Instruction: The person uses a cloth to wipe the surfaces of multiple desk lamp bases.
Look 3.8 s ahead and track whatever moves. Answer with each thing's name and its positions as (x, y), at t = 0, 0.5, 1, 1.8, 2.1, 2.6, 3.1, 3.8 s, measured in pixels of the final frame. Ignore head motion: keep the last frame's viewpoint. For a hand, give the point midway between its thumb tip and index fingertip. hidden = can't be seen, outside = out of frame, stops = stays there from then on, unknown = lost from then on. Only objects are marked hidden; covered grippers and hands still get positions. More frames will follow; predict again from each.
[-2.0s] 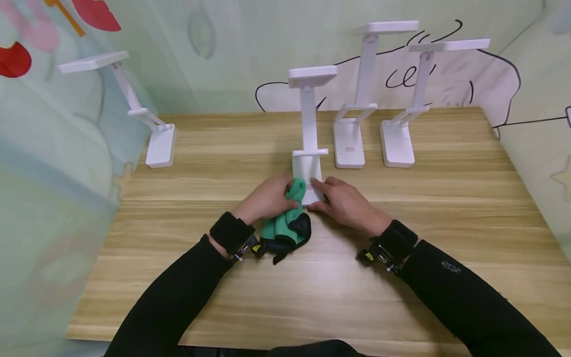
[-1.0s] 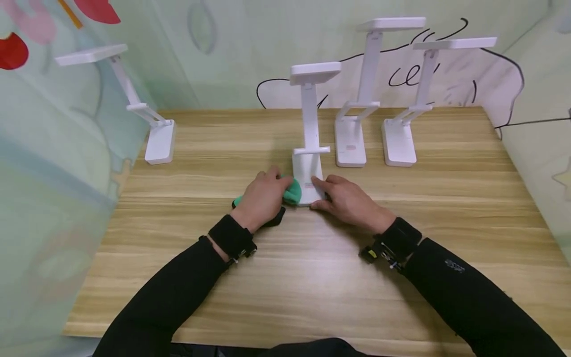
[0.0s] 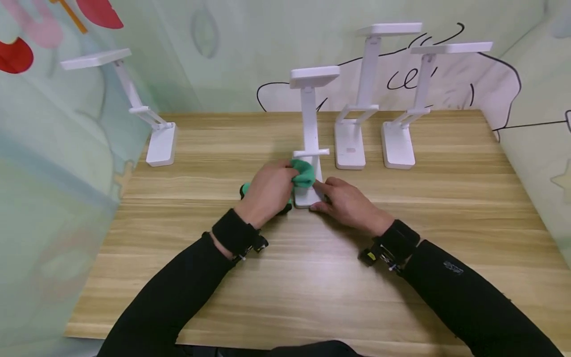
green and black cloth: (295, 181) (295, 179) (283, 199) (282, 209) (282, 209) (283, 207) (293, 200) (317, 198)
white folding desk lamp: (310, 137) (310, 137) (310, 137) (306, 114) (306, 107) stops
left hand: (305, 186) (300, 180) (287, 197) (292, 204) (292, 203) (292, 202) (306, 181) (324, 178)
right hand: (318, 196) (318, 194) (318, 194) (315, 174) (315, 168) (316, 166) (329, 169) (321, 184)

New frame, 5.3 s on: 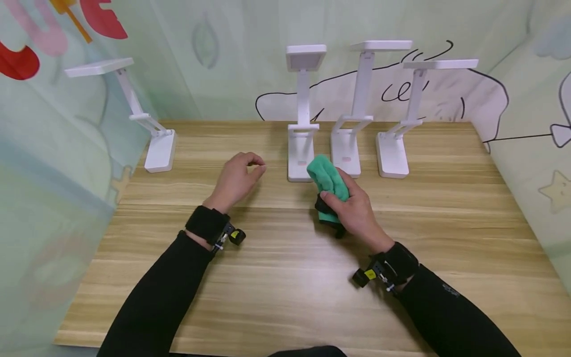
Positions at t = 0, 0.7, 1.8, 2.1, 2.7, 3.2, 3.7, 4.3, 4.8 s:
green and black cloth: (328, 190) (326, 195) stops
white folding desk lamp: (137, 111) (137, 111) (136, 111) (142, 113) (170, 118) (200, 129) (220, 142) (255, 163) (261, 166)
left hand: (270, 166) (205, 153) (174, 156) (179, 157) (204, 162) (232, 175) (248, 192) (276, 212) (263, 186)
right hand: (332, 178) (329, 183) (326, 185) stops

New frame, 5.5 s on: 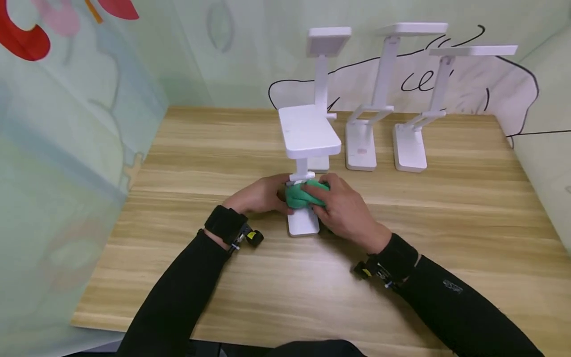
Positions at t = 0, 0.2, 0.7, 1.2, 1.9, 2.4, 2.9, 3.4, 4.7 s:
green and black cloth: (310, 195) (300, 195) (322, 198) (314, 197) (320, 219) (319, 218) (309, 206) (326, 201) (319, 218)
right hand: (315, 196) (305, 198) (330, 199) (323, 195) (326, 211) (325, 215) (316, 208) (324, 176) (324, 217)

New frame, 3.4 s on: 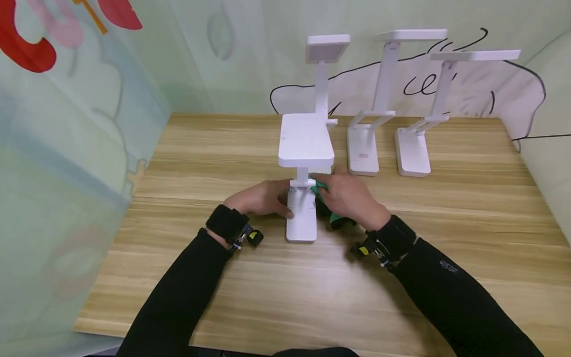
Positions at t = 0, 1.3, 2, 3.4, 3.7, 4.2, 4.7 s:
green and black cloth: (327, 206) (320, 223) (318, 234) (309, 245) (302, 247) (323, 246) (316, 200)
right hand: (325, 181) (324, 223) (323, 234) (316, 248) (315, 250) (335, 245) (320, 200)

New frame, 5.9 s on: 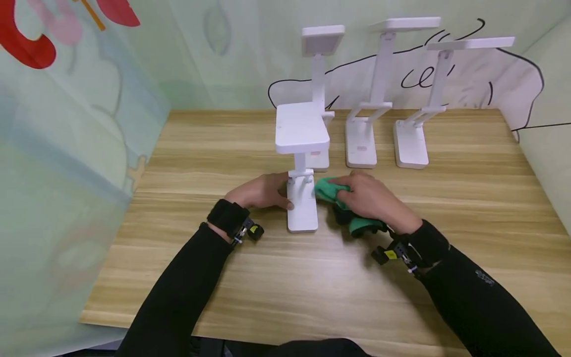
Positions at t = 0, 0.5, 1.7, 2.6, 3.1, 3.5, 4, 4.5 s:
green and black cloth: (341, 202) (326, 194) (319, 212) (330, 229) (324, 224) (339, 222) (296, 208) (264, 179)
white folding desk lamp: (300, 167) (303, 166) (304, 165) (305, 165) (308, 164) (313, 161) stops
left hand: (301, 191) (303, 191) (304, 189) (303, 188) (308, 186) (302, 188) (305, 195) (268, 167)
right hand: (336, 191) (334, 195) (324, 212) (330, 223) (327, 223) (330, 203) (306, 195) (332, 181)

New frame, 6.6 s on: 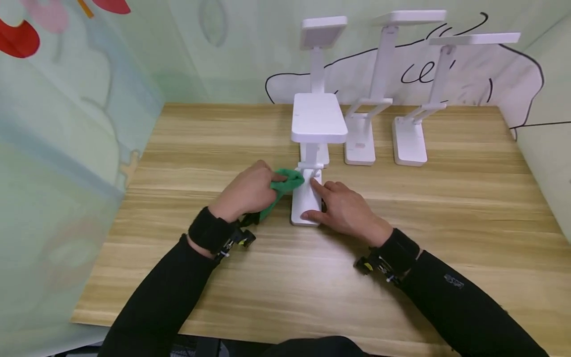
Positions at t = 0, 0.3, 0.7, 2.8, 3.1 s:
green and black cloth: (279, 189) (296, 185) (271, 219) (288, 186) (287, 204)
left hand: (287, 192) (299, 189) (277, 212) (295, 175) (292, 200)

